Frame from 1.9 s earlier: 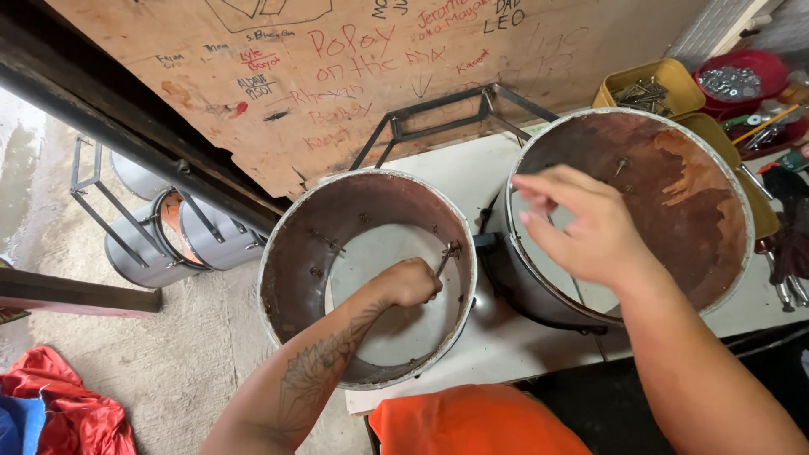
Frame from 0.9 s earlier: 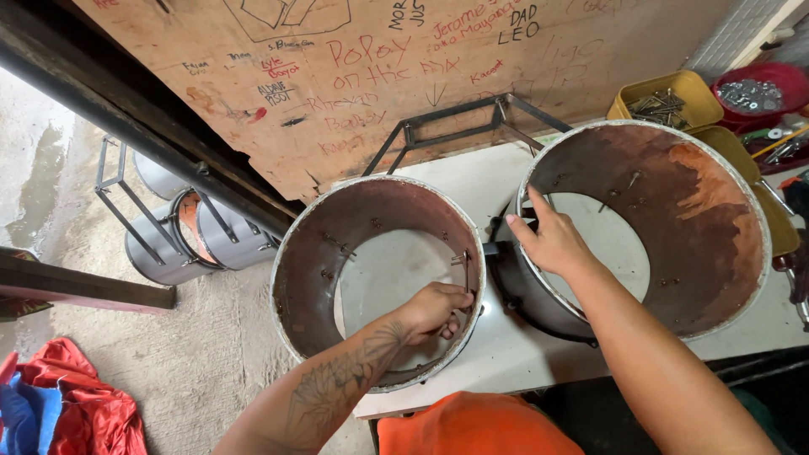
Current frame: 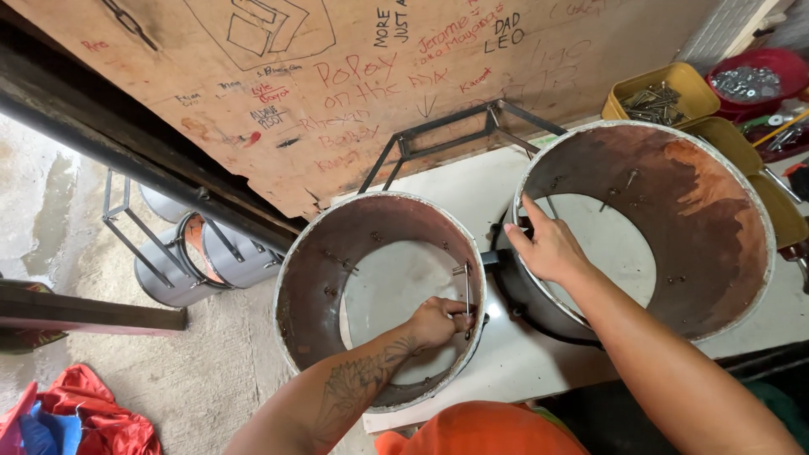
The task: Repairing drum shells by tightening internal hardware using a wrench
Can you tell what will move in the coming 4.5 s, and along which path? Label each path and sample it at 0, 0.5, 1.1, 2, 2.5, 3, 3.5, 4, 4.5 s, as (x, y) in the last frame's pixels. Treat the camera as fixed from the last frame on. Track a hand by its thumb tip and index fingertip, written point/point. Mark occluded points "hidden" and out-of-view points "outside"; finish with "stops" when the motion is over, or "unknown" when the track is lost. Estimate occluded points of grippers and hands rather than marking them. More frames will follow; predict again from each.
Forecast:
pair of grey drum shells joined on a black frame: (496, 257) (496, 257) (496, 257) (494, 265) (495, 268) (508, 267) (544, 284) (533, 273) (536, 268)
small silver open-end wrench: (468, 291) (468, 293) (467, 296) (260, 324) (284, 305) (278, 324) (293, 301) (294, 267) (312, 248)
left hand: (472, 321)/(476, 312) (472, 320)/(473, 306) (463, 320)/(468, 322) (285, 323)/(279, 341) (296, 314)/(280, 315) (287, 331)/(288, 363) (305, 309)/(300, 340) (303, 276)/(294, 300) (320, 261)/(301, 248)
right hand: (510, 234)/(522, 202) (511, 239)/(522, 204) (510, 237)/(520, 203) (662, 268)/(669, 240) (692, 261)/(714, 229) (751, 289)/(769, 258) (803, 358)/outside (786, 375)/outside (761, 325)/(794, 335)

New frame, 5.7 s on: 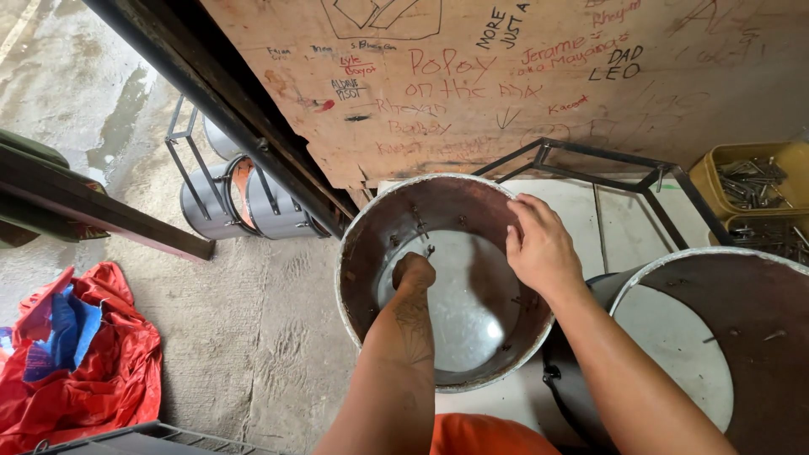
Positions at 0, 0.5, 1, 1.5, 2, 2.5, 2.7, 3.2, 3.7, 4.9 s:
small silver open-end wrench: (426, 257) (410, 247) (407, 243) (406, 243) (413, 234) (414, 223) (414, 220) hidden hidden (412, 233)
left hand: (425, 271)/(421, 273) (416, 262)/(411, 263) (404, 257)/(407, 251) (405, 258)/(407, 260) (408, 245)/(408, 248) (414, 227)/(415, 228) (419, 224)/(419, 227) (409, 233)/(409, 234) (411, 231)/(409, 230) (415, 248)/(412, 252)

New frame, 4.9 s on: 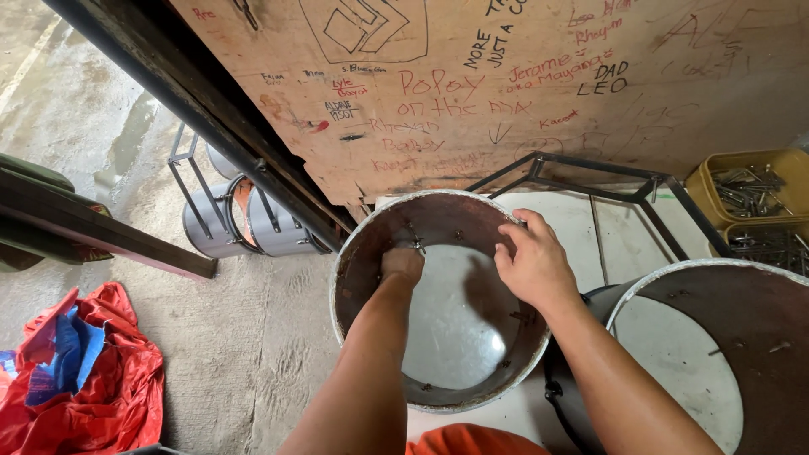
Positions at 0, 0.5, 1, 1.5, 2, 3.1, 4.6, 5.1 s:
small silver open-end wrench: (410, 248) (411, 251) (412, 249) (409, 249) hidden (439, 266) (726, 421) (695, 407)
left hand: (412, 262)/(410, 266) (409, 265)/(409, 272) (408, 260)/(409, 266) (405, 260)/(404, 266) (426, 279)/(412, 266) (425, 276)/(424, 271) (712, 421)/(709, 408) (676, 404)/(684, 398)
right hand: (501, 248)/(504, 232) (500, 249)/(503, 231) (499, 249)/(502, 232) (496, 247)/(501, 230) (497, 249)/(501, 231) outside outside outside

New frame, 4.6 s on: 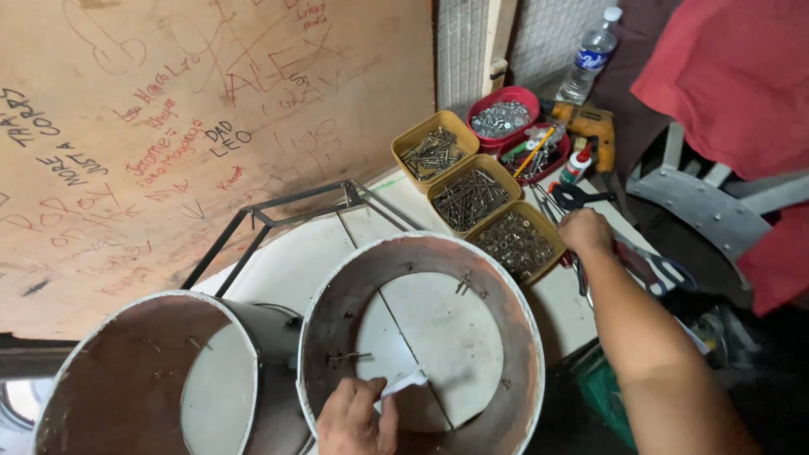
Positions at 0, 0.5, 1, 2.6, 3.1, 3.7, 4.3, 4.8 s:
pair of grey drum shells joined on a black frame: (288, 360) (288, 360) (288, 360) (312, 361) (302, 376) (303, 355) (319, 333) (325, 319)
small silver open-end wrench: (398, 385) (391, 381) (389, 376) (42, 410) outside outside outside outside
second small steel wrench: hidden hidden (552, 201) hidden (540, 403) (482, 249) (477, 198) (360, 322)
left hand: (387, 393)/(383, 382) (378, 388)/(379, 379) (376, 382)/(378, 376) (59, 422)/(60, 430) outside outside outside outside
right hand: (565, 226)/(559, 226) (558, 222)/(569, 215) (550, 215)/(563, 215) (533, 407)/(553, 402) (515, 397)/(539, 426) (469, 262)/(492, 277) (460, 208)/(480, 213) outside

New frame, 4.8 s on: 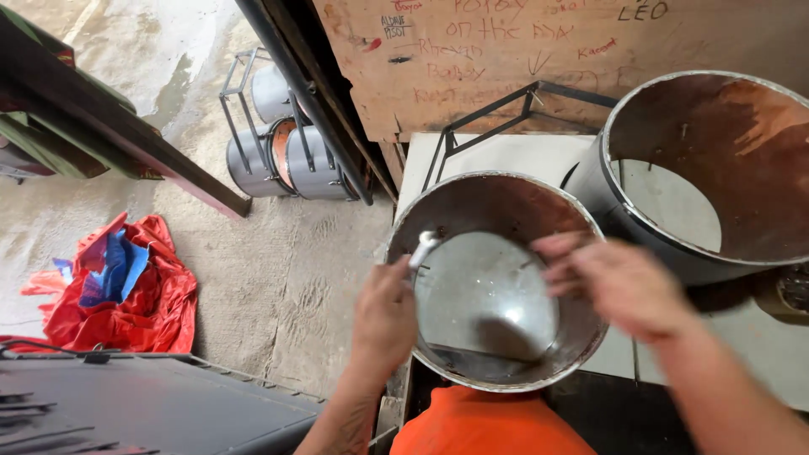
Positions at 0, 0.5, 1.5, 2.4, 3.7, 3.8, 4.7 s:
small silver open-end wrench: (420, 253) (465, 251) (395, 267) (406, 266) hidden hidden hidden
second small steel wrench: (674, 223) (475, 255) (452, 268) (434, 271) (430, 273) (432, 273) (424, 269)
left hand: (405, 283)/(412, 261) (466, 287)/(465, 270) (397, 272)/(401, 267) (403, 272)/(409, 275) (401, 254)/(400, 262) (396, 267)/(396, 269) (404, 265)/(410, 273)
right hand: (583, 256)/(561, 266) (467, 267)/(456, 254) (450, 270)/(448, 266) (437, 286)/(438, 282) (444, 287)/(444, 297) (447, 286)/(448, 297) (419, 277)/(422, 283)

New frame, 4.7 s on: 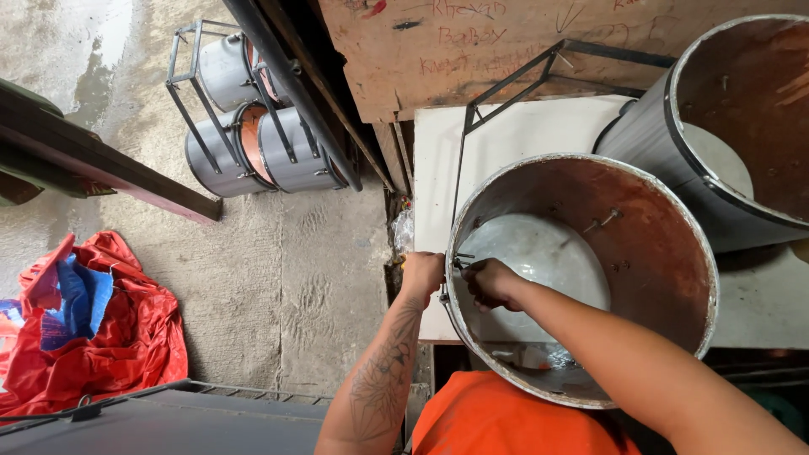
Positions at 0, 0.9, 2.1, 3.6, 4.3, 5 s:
second small steel wrench: (465, 267) (462, 273) (472, 258) (460, 283) (463, 292) (463, 293)
right hand: (463, 277)/(463, 281) (454, 291)/(460, 273) (475, 259)/(474, 258) (463, 301)/(458, 290) (459, 295)/(454, 293) (468, 308)/(460, 298)

